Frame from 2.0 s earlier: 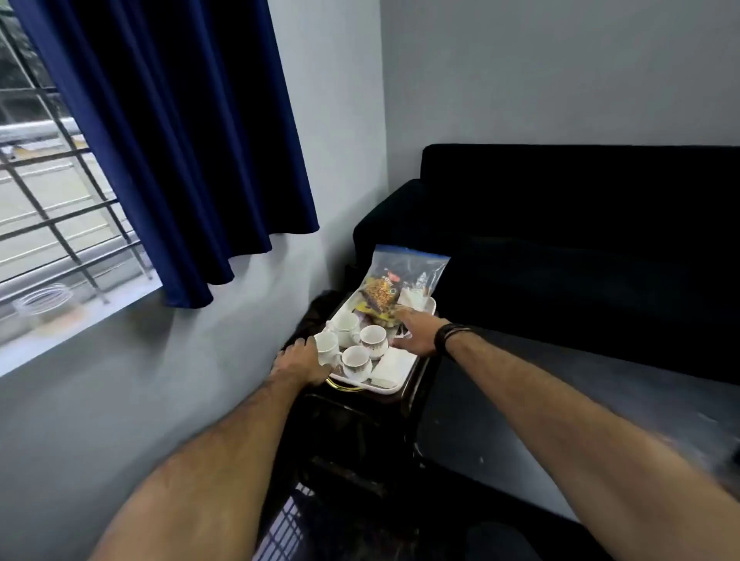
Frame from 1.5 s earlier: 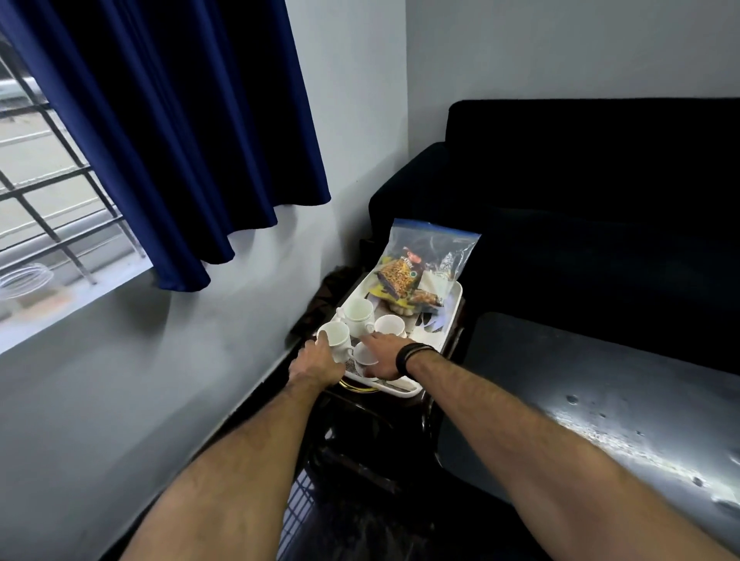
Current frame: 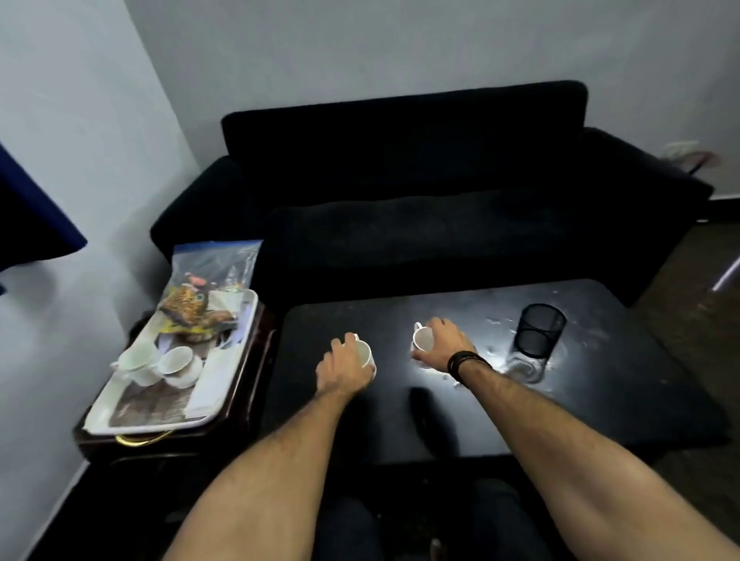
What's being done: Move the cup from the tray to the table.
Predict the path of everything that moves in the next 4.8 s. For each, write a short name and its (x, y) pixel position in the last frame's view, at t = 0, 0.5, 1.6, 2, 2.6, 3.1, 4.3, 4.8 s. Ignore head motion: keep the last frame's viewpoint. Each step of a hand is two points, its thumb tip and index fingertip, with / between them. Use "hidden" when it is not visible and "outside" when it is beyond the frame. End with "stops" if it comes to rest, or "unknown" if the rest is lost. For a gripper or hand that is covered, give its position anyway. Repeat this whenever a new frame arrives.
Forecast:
plain white mug: (362, 354) (398, 357) (391, 362) stops
patterned white teacup: (423, 341) (435, 359) stops
plain white mug: (140, 363) (140, 363) (140, 363) (140, 363) (140, 363) (145, 353) (375, 311) (397, 320)
patterned white teacup: (179, 367) (179, 367) (179, 367) (179, 367) (179, 367) (181, 353) (436, 294) (424, 320)
left hand: (374, 363)/(353, 345) (409, 369)/(387, 350) (398, 353)/(365, 339) (286, 350)/(256, 341) (156, 377)/(124, 370) (168, 358)/(133, 344) (382, 319)/(376, 300) (403, 328)/(399, 311)
right hand: (411, 349)/(429, 332) (426, 368)/(442, 350) (421, 338)/(444, 324) (318, 344)/(335, 323) (167, 382)/(183, 347) (169, 367)/(187, 339) (418, 303)/(446, 292) (412, 326)/(437, 310)

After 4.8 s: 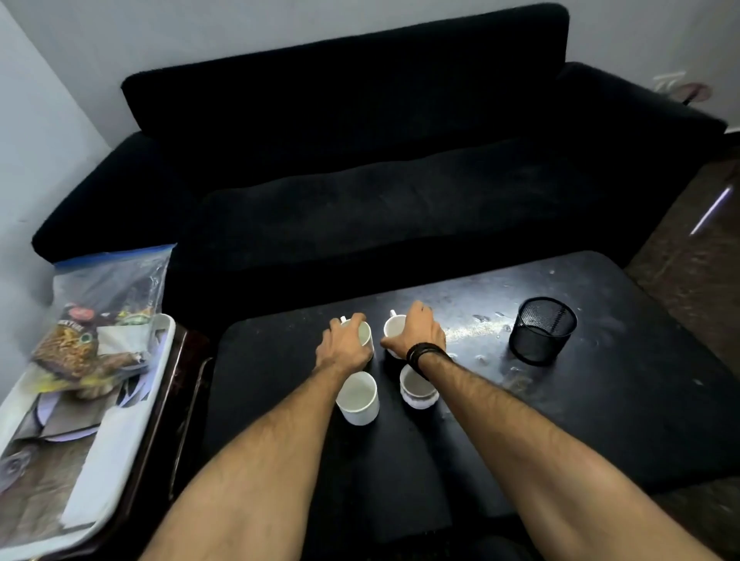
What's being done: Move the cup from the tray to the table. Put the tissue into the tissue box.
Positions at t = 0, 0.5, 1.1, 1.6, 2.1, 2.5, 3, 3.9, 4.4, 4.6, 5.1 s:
folded white tissue: (102, 472) (102, 472) (102, 472) (102, 472) (102, 472) (93, 452) (145, 390) (515, 412) (502, 404) (505, 394) (570, 308)
folded white tissue: hidden hidden hidden hidden hidden (73, 472) (122, 416) (528, 436) (528, 419) stops
left hand: (369, 347)/(363, 322) (364, 352)/(367, 322) (349, 341)/(322, 304) (180, 418)/(142, 385) (86, 488)/(70, 494) (91, 478)/(94, 475) (164, 409)/(170, 411) (505, 473)/(488, 442) (496, 461)/(464, 407) (491, 457)/(461, 405) (487, 453)/(462, 405)
right hand: (381, 341)/(412, 315) (382, 339)/(415, 315) (385, 307)/(409, 300) (221, 376)/(247, 343) (116, 471)/(147, 423) (115, 463)/(155, 428) (175, 404)/(182, 392) (529, 417)/(532, 396) (507, 414)/(513, 400) (516, 393)/(518, 387) (584, 279)/(584, 282)

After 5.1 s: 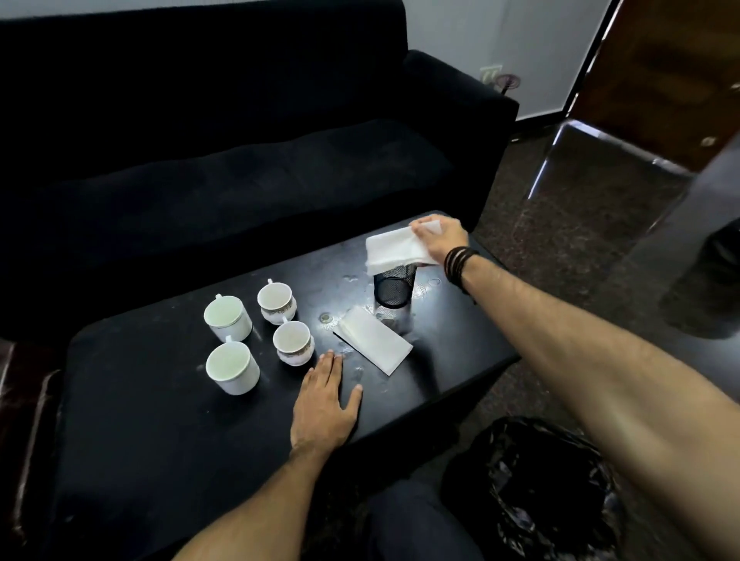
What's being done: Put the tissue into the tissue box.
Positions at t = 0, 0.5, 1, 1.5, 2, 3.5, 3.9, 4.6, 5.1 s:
folded white tissue: (373, 339) (373, 339) (373, 339) (373, 339) (359, 330) (393, 252) (390, 253) (401, 251) (401, 251)
left hand: (357, 385)/(335, 353) (357, 383)/(337, 351) (357, 383)/(337, 351) (356, 381)/(336, 349) (354, 382)/(335, 351) (354, 380)/(337, 350) (354, 382)/(337, 350) (283, 380)/(259, 339) outside
right hand: (412, 226)/(413, 229) (409, 242)/(413, 228) (391, 258)/(397, 236) (375, 312)/(389, 307) (373, 339)/(380, 333) (395, 250)/(401, 226) (388, 256)/(398, 219) (281, 301)/(287, 244) (2, 449)/(5, 367)

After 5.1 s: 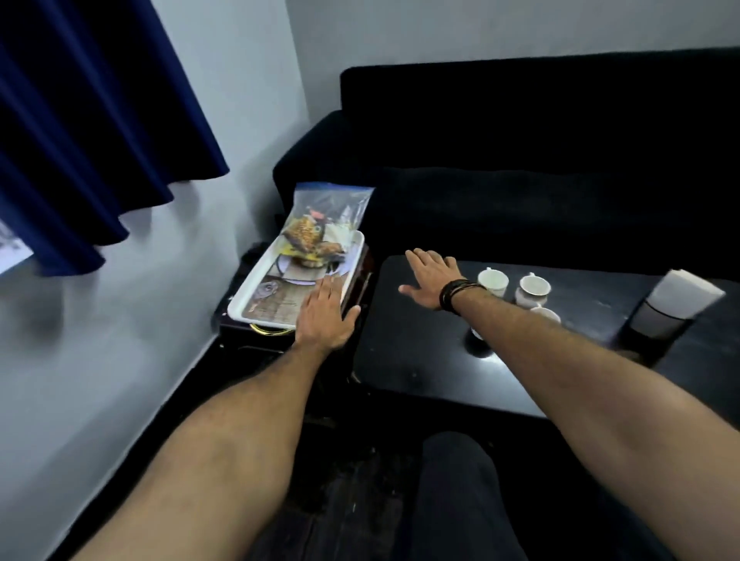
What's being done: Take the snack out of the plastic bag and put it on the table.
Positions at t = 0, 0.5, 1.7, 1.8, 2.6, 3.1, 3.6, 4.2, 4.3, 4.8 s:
clear zip plastic bag: (324, 224) (324, 224) (338, 205) (363, 188) (385, 299) (407, 308) (415, 316) (421, 317) (425, 316) (413, 320)
brown and orange snack packet: (304, 231) (304, 231) (320, 222) (341, 208) (391, 301) (405, 309) (431, 328) (437, 336) (439, 332) (429, 325)
green snack packet: (327, 249) (327, 249) (342, 223) (364, 210) hidden hidden hidden hidden hidden hidden
yellow snack packet: (301, 252) (301, 252) (320, 244) (340, 227) (391, 266) (435, 300) (445, 308) (458, 317) (460, 319) (443, 315)
left hand: (356, 305)/(334, 275) (331, 288)/(307, 269) (338, 283)/(313, 270) (338, 282)/(314, 271) (406, 265)/(403, 279) (413, 256)/(416, 261) (443, 276)/(445, 289) (441, 297)/(439, 318) (434, 304)/(433, 325) (423, 283)/(400, 295)
right hand: (400, 287)/(409, 250) (348, 276)/(359, 253) (351, 203)/(348, 211) (373, 189)/(371, 199) (413, 325)/(420, 327) (455, 254)/(440, 256) (452, 283)/(451, 293) (469, 292)/(474, 290) (486, 296)/(492, 296) (435, 283)/(446, 291)

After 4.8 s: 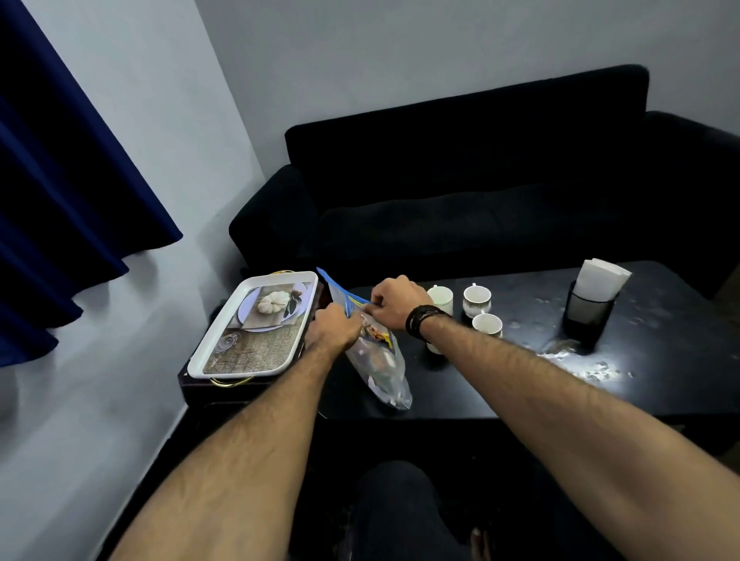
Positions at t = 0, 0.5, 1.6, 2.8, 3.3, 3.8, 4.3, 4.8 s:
clear zip plastic bag: (375, 347) (367, 342) (365, 347) (384, 350) (384, 339) (384, 328) (331, 313) (301, 308)
brown and orange snack packet: (372, 347) (354, 341) (348, 363) hidden hidden (363, 320) (418, 262) (382, 320)
green snack packet: hidden (380, 367) (361, 386) hidden hidden (381, 350) (413, 293) (375, 356)
yellow snack packet: (380, 335) (371, 327) hidden hidden hidden (343, 343) (298, 325) (271, 327)
left hand: (358, 309)/(342, 324) (326, 331)/(317, 349) (342, 294)/(329, 328) (340, 370)/(355, 375) unknown
right hand: (368, 307)/(379, 313) (391, 307)/(403, 301) (377, 336)/(378, 326) unknown

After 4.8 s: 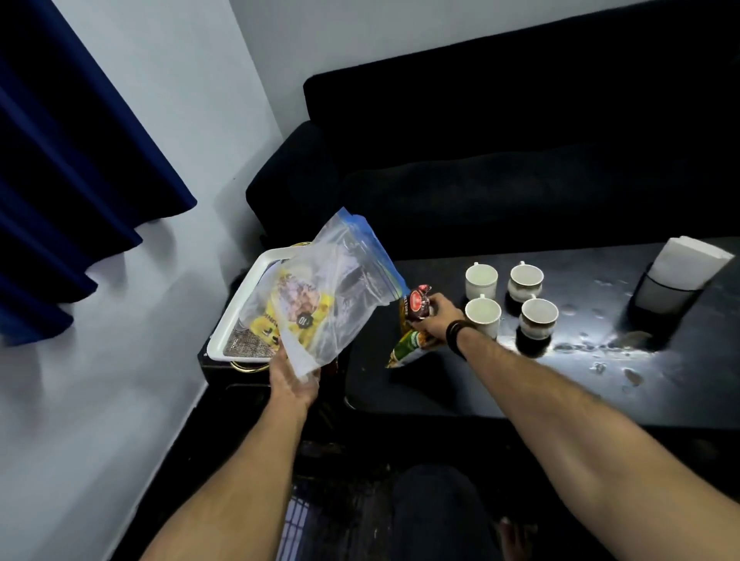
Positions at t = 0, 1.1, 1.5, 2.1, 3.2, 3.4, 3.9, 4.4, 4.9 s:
clear zip plastic bag: (327, 291) (393, 300) (305, 282) (275, 310) (292, 315) stops
brown and orange snack packet: (417, 305) (425, 310) (429, 312) (429, 312) (419, 313) (420, 315) (407, 304) (396, 289) (393, 289)
green snack packet: (409, 346) (430, 355) stops
yellow snack packet: (294, 312) (365, 293) (441, 245) (406, 327) (388, 352) (377, 352) (382, 349) stops
left hand: (291, 340)/(306, 332) (332, 316)/(349, 325) (265, 311)/(281, 313) (270, 337)/(291, 337) (388, 365)/(363, 344) (373, 369)/(359, 340) (393, 360)/(369, 339) (395, 357)/(376, 336) (395, 359)/(378, 336)
right hand: (411, 323)/(424, 304) (417, 283)/(405, 298) (447, 249)/(459, 247) (408, 327)/(423, 320) (426, 320)/(417, 299) (432, 337)/(417, 313) (404, 323)/(402, 316) (387, 301)/(382, 281) (413, 323)/(409, 307)

